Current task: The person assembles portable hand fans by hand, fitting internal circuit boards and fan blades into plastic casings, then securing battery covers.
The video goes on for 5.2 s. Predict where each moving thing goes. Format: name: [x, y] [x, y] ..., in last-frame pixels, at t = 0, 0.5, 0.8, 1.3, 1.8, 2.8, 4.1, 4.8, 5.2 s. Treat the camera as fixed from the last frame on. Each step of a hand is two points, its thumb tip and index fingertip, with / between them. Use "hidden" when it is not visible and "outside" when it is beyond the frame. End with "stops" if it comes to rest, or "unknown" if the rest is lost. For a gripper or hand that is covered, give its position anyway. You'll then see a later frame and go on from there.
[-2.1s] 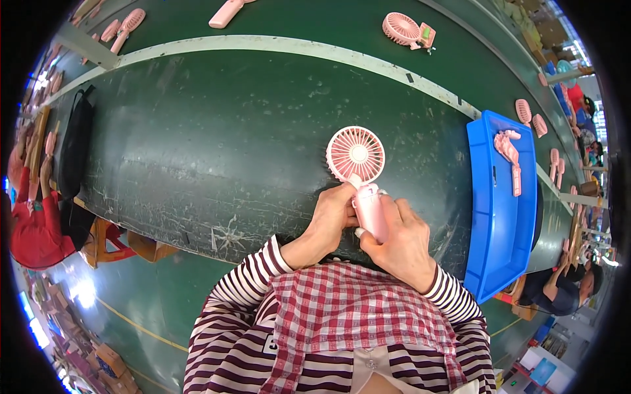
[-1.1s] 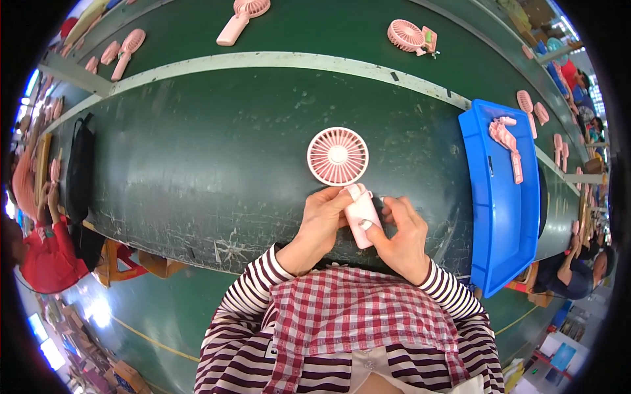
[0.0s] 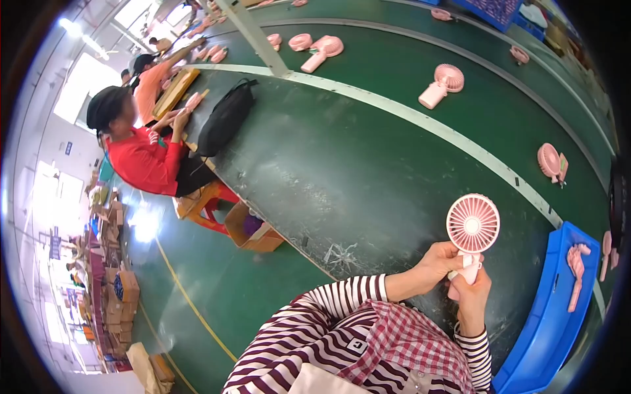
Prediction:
pink handheld fan: [470, 244] [470, 240] [474, 241] [484, 231] [543, 152] [588, 202] stops
pink handle cover: hidden hidden hidden hidden hidden hidden [567, 248] [499, 218] [499, 218]
pink handle cover: hidden hidden hidden hidden hidden hidden [564, 257] [491, 239] [491, 239]
pink handle cover: hidden hidden hidden hidden hidden hidden [562, 247] [479, 216] [479, 216]
pink handle cover: hidden hidden hidden hidden [549, 323] [549, 323] [549, 323] [549, 323] [536, 311]
left hand: [471, 256]/[478, 253] [461, 254]/[468, 250] [468, 249]/[473, 247] [470, 246]/[478, 235] [464, 223]/[469, 220] [457, 220]/[463, 217] [388, 122]/[389, 114] [381, 112]/[382, 104] [380, 113]/[381, 106]
right hand: [453, 274]/[459, 262] [449, 268]/[454, 261] [450, 266]/[453, 261] [462, 259]/[463, 248] [520, 171]/[534, 164] [568, 267]/[583, 246] [555, 265]/[569, 239] [562, 259]/[567, 254] [532, 308]/[536, 305]

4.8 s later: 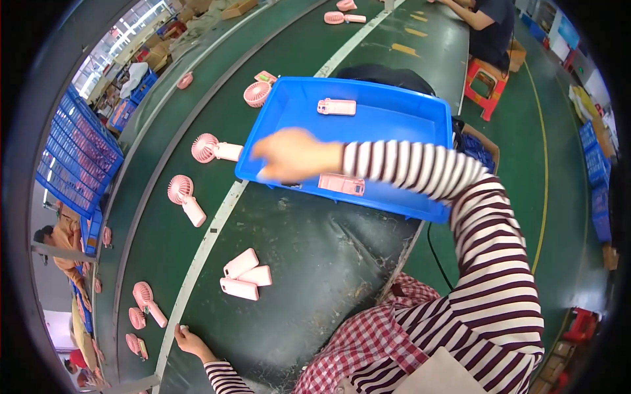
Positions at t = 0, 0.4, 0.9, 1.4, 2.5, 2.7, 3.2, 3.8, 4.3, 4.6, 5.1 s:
round pink fan head: [137, 317] [137, 317] [137, 317] [137, 317] [137, 317] [137, 317] [152, 286] [231, 299] [246, 305] [249, 313] [278, 285]
pink handle casing with green battery: hidden hidden [138, 291] [138, 291] [138, 291] [138, 291] [160, 269] [244, 335] [248, 335] [249, 334] [272, 342]
small green circuit board: hidden hidden hidden hidden hidden hidden hidden [217, 339] [217, 339] [219, 335] [242, 332]
pink handle cover: [341, 184] [342, 185] [256, 230] [252, 246] stops
pink handle cover: [336, 106] [336, 106] [336, 106] [336, 106] [319, 138] [307, 228] [285, 212] [271, 224] stops
left hand: [183, 330]/[178, 325] [184, 330]/[179, 325] [184, 323]/[179, 321] [187, 324]/[182, 321] [180, 319]/[177, 316] [168, 287]/[164, 282] [170, 284]/[167, 283] [208, 350]/[194, 340] [245, 336]/[227, 342] [250, 332]/[233, 335] [269, 340]/[268, 323]
right hand: [270, 181]/[269, 168] [346, 181]/[344, 173] [272, 210]/[256, 213] [275, 235]/[253, 239] [329, 134]/[315, 109] [318, 225]/[299, 200] [290, 216]/[279, 201] [288, 236]/[273, 224] [253, 314]/[223, 296] [261, 323]/[222, 306] [286, 300]/[247, 266]

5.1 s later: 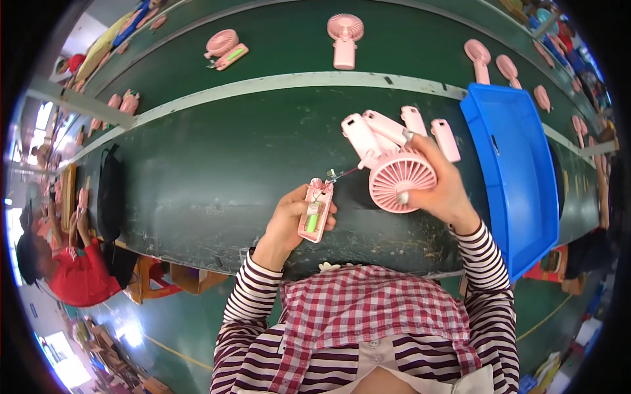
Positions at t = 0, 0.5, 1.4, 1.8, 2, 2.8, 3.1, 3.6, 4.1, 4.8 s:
round pink fan head: [401, 180] [409, 170] [364, 170] [344, 163] [356, 172] [358, 172] [351, 167] [334, 156] [331, 161] [332, 168]
pink handle casing with green battery: [315, 211] [344, 220] [352, 233] [335, 228] [344, 235] [347, 236] [345, 230] [343, 218] [347, 221] [347, 228]
small green circuit board: [331, 175] [375, 211] [382, 224] [357, 206] [352, 206] [345, 206] [342, 199] [339, 213] [339, 210] [337, 201]
left hand: [314, 206]/[327, 191] [360, 206]/[359, 204] [362, 204]/[364, 204] [338, 189]/[348, 196] [355, 206]/[361, 209] [354, 212]/[360, 206] [348, 209]/[355, 201] [327, 186]/[346, 185] [331, 190]/[346, 188] [327, 193]/[343, 197]
right hand: [402, 200]/[408, 137] [417, 147]/[404, 131] [372, 156]/[371, 135] [375, 210]/[372, 198] [364, 203]/[363, 194] [360, 214]/[354, 199] [362, 211]/[360, 199] [359, 216]/[360, 211] [357, 215]/[356, 208] [364, 199]/[354, 195]

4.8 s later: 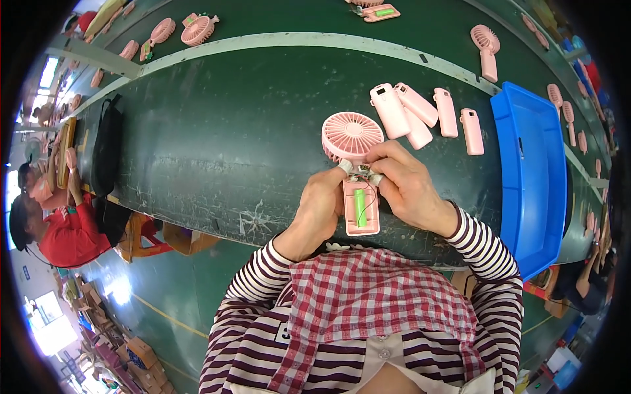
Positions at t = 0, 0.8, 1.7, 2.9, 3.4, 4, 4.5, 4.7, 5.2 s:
round pink fan head: [352, 137] [352, 138] [353, 140] [357, 142] [346, 119] [348, 117] [360, 131] [344, 128] [350, 132]
pink handle casing with green battery: [361, 204] [361, 204] [360, 208] [362, 207] [360, 186] [361, 186] [360, 201] [354, 194] [363, 196]
small green circuit board: [362, 173] [361, 175] [358, 182] [362, 189] hidden hidden hidden hidden hidden
left hand: [344, 163]/[361, 170] [345, 161]/[361, 166] [357, 184]/[364, 180] [358, 182]/[367, 180] [356, 166]/[359, 152] [359, 164]/[362, 152] [358, 177]/[365, 167] [349, 173]/[357, 165] [357, 172]/[363, 169]
right hand: [385, 176]/[376, 169] [383, 178]/[373, 169] [374, 199]/[367, 181] [372, 193]/[377, 187] [389, 192]/[388, 157] [384, 195]/[378, 172] [385, 216]/[369, 201] [449, 168]/[454, 145] [471, 144]/[483, 130]

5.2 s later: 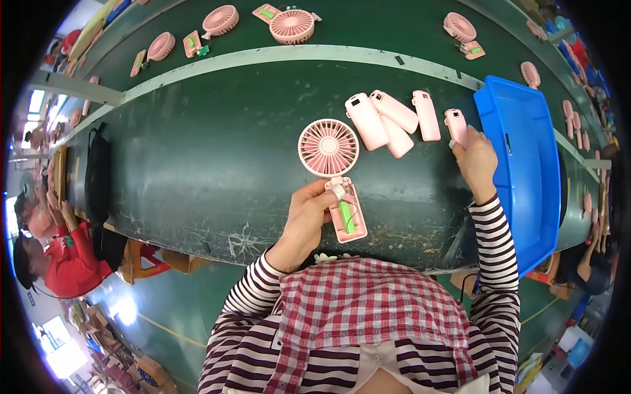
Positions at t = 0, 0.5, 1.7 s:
pink handle cover: [458, 130] [425, 181] [362, 208]
left hand: [338, 188]/[345, 183] [349, 192]/[356, 188] [336, 174]/[360, 182]
right hand: [456, 144]/[468, 128] [427, 204]/[440, 168] [366, 228]/[372, 202]

